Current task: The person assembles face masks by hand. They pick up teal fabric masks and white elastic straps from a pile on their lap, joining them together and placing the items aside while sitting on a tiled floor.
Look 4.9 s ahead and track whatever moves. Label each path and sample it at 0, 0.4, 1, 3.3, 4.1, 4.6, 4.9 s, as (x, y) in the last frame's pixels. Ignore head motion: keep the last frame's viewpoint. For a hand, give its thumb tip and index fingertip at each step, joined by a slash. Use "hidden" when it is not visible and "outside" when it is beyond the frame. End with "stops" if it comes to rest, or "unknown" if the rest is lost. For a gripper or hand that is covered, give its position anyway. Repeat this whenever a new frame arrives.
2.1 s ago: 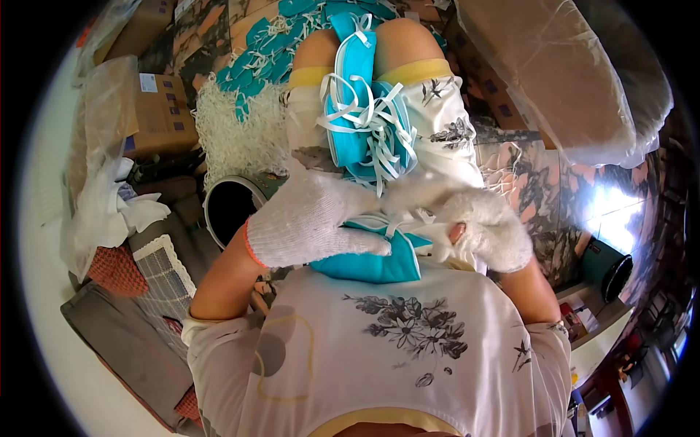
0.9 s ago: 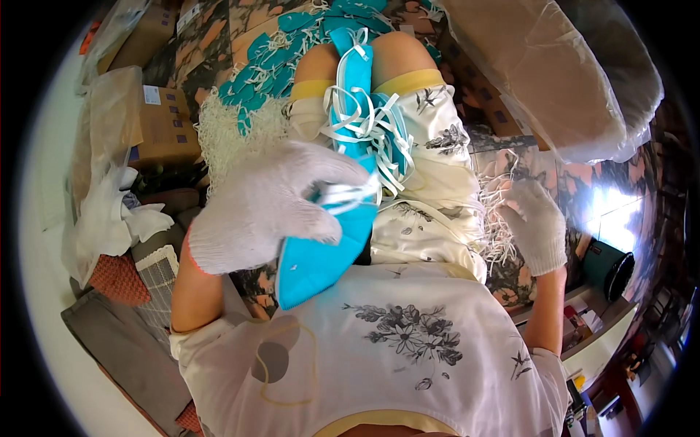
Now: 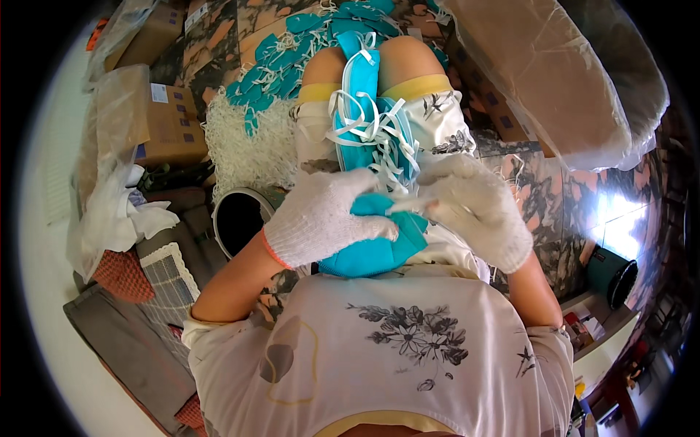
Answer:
teal face mask stack: (374, 240) (377, 283) (365, 250) (584, 84) hidden hidden hidden
teal face mask stack: (357, 111) (357, 111) (357, 111) (357, 111) (345, 114) (279, 119) (322, 129)
left hand: (387, 232)/(372, 197) (371, 307)/(363, 283) (364, 255)/(363, 225) (381, 120)/(375, 97) (345, 122)/(335, 119) (271, 143)/(277, 112) (295, 152)/(301, 128)
right hand: (427, 200)/(428, 190) (505, 289)/(495, 300) (432, 249)/(433, 175) (600, 135)/(592, 128) (460, 114)/(449, 110) (414, 125)/(407, 121) (406, 111)/(408, 93)

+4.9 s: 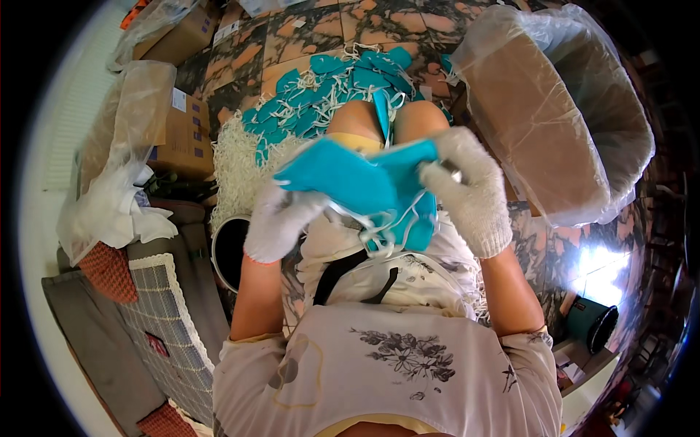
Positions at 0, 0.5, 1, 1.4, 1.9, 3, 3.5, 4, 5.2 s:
teal face mask stack: (350, 177) (389, 159) (460, 115) (410, 111) (508, 55) (435, 259) (479, 367) (607, 214) (408, 248)
left hand: (320, 193)/(327, 172) (369, 178)/(373, 156) (339, 194)/(326, 155) (396, 135)/(411, 118) (423, 219)/(438, 213) (368, 260)/(375, 257) (371, 336)/(395, 324) (250, 262)/(249, 272) (339, 294)/(395, 212)
right hand: (423, 172)/(426, 156) (420, 153)/(419, 130) (494, 139)/(483, 87) (498, 196)/(467, 81) (479, 91)/(482, 65) (428, 256)/(417, 234) (461, 367)/(419, 354) (587, 244)/(562, 234) (433, 227)/(421, 204)

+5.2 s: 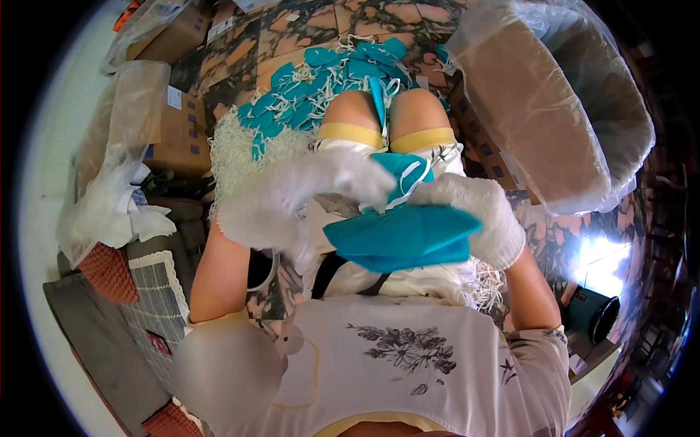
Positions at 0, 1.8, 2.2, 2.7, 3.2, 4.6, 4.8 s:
teal face mask stack: (405, 237) (409, 223) (349, 222) (377, 329) (370, 335) (420, 295) (421, 305)
left hand: (333, 284)/(389, 200) (403, 234)/(405, 152) (372, 210)/(368, 158) (369, 336)/(387, 307) (358, 365)/(363, 341) (431, 272)/(429, 266) (415, 300)/(418, 294)
right hand: (430, 216)/(417, 192) (396, 219)/(388, 197) (383, 259)/(382, 229) (464, 358)/(450, 355) (475, 395)/(468, 378) (475, 308)/(463, 306) (482, 312)/(466, 324)

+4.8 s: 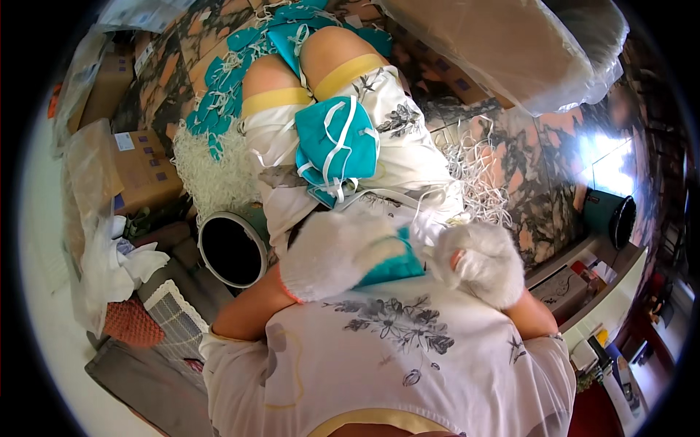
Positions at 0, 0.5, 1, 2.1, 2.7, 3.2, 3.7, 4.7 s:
teal face mask stack: (392, 262) (365, 246) (381, 278) (275, 211) (333, 217) (452, 97) hidden hidden
teal folded face mask: (288, 46) (288, 46) (288, 46) (288, 46) (288, 46) (288, 46) (284, 59) (227, 30)
teal folded face mask: (337, 139) (337, 139) (337, 139) (337, 139) (337, 139) (337, 139) (337, 139) (330, 185)
left hand: (387, 257)/(389, 248) (366, 219)/(360, 217) (373, 275)/(373, 270) (244, 179)/(255, 189) (334, 192)/(326, 186) (350, 82)/(339, 58) (267, 48)/(275, 37) (198, 37)/(195, 26)
right hand: (460, 258)/(453, 271) (428, 235)/(407, 208) (443, 259)/(444, 255) (546, 198)/(545, 208) (518, 175)/(507, 165) (482, 112)/(476, 95) (430, 80)/(427, 48) (383, 141)/(370, 130)

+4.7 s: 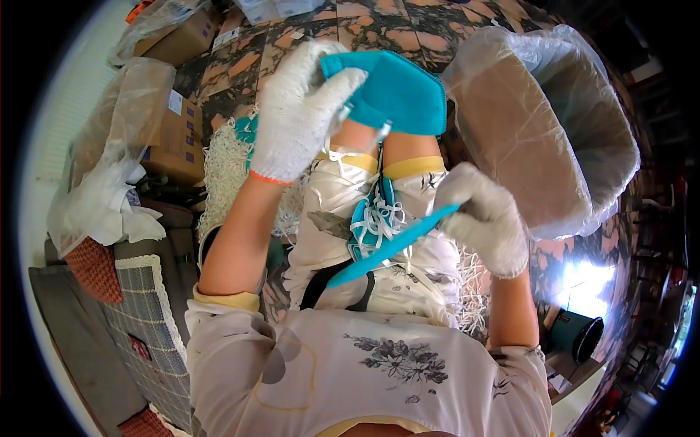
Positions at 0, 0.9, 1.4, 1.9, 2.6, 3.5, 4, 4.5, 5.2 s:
teal folded face mask: (388, 93) (437, 130) (499, 63) (527, 62) (443, 270) (525, 357) (490, 194) (415, 191) (406, 268)
left hand: (360, 78)/(355, 64) (410, 121)/(411, 105) (402, 186)/(409, 187) (426, 194)/(431, 212) (377, 256)/(383, 260) (279, 297)/(283, 297) (239, 254)/(226, 234) (397, 199)/(398, 177) (415, 269)/(427, 210)
right hand: (440, 228)/(438, 217) (442, 151)/(438, 138) (489, 90)/(470, 79) (522, 67)/(492, 51) (434, 267)/(432, 242) (515, 329)/(506, 327) (494, 197)/(484, 190) (444, 210)/(464, 177) (434, 245)/(423, 219)

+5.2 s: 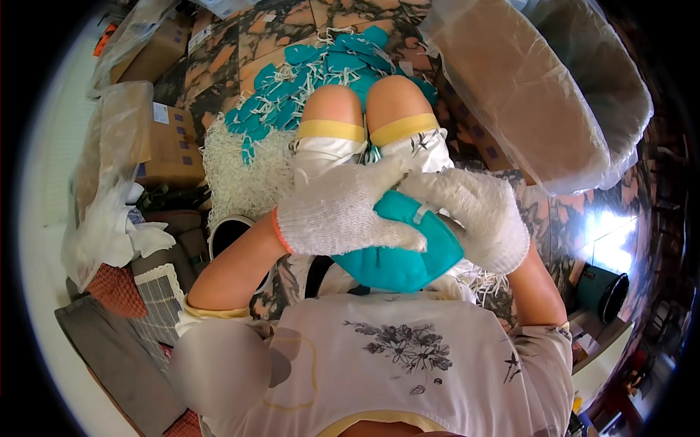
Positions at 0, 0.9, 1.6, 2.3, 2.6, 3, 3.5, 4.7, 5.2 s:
teal folded face mask: (399, 247) (332, 265) (363, 268) (382, 271) (349, 276) (366, 230) (352, 308) (354, 293) (344, 234)
left hand: (410, 246)/(418, 177) (333, 253)/(335, 235) (372, 269)/(363, 239) (352, 248)/(373, 251) (351, 241)/(368, 247) (379, 211)/(373, 171) (373, 291)/(372, 277) (372, 284)/(377, 266) (343, 219)/(341, 199)
right hand: (429, 218)/(409, 191) (538, 280)/(534, 271) (507, 241)/(443, 254) (412, 218)/(414, 171) (382, 254)/(369, 209) (391, 215)/(390, 193) (448, 311)/(424, 292) (447, 260)/(421, 239) (491, 257)/(495, 254)

